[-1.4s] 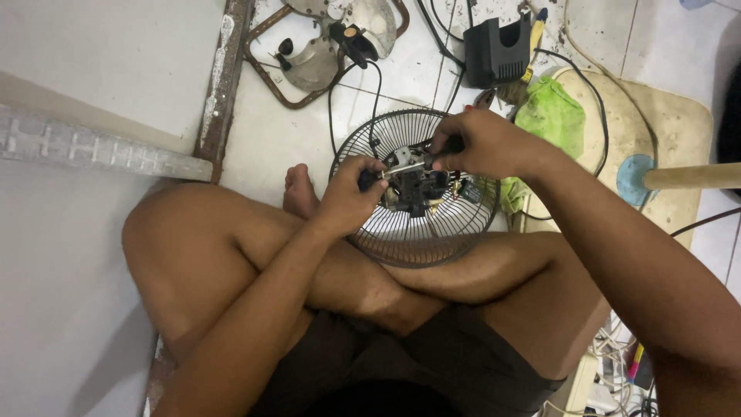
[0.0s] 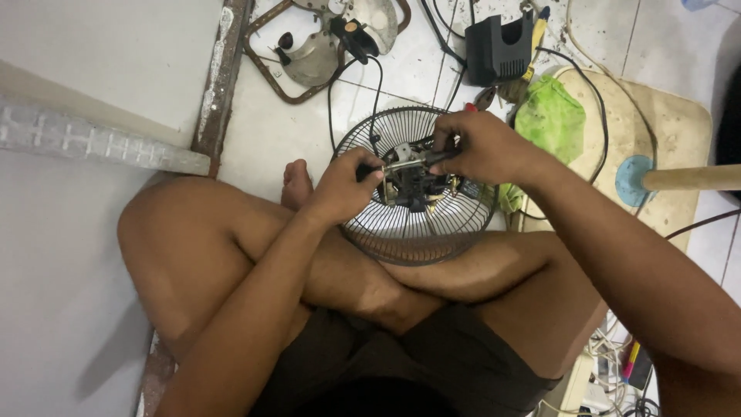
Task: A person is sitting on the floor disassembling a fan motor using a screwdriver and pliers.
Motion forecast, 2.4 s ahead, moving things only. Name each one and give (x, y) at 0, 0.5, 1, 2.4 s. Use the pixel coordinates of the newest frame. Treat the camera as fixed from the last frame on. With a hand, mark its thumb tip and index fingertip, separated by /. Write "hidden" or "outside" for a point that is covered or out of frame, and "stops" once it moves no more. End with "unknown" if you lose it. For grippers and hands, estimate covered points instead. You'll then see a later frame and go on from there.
right hand: (434, 177)/(436, 152) (434, 167)/(443, 155) (438, 160)/(444, 158) (437, 162)/(440, 158)

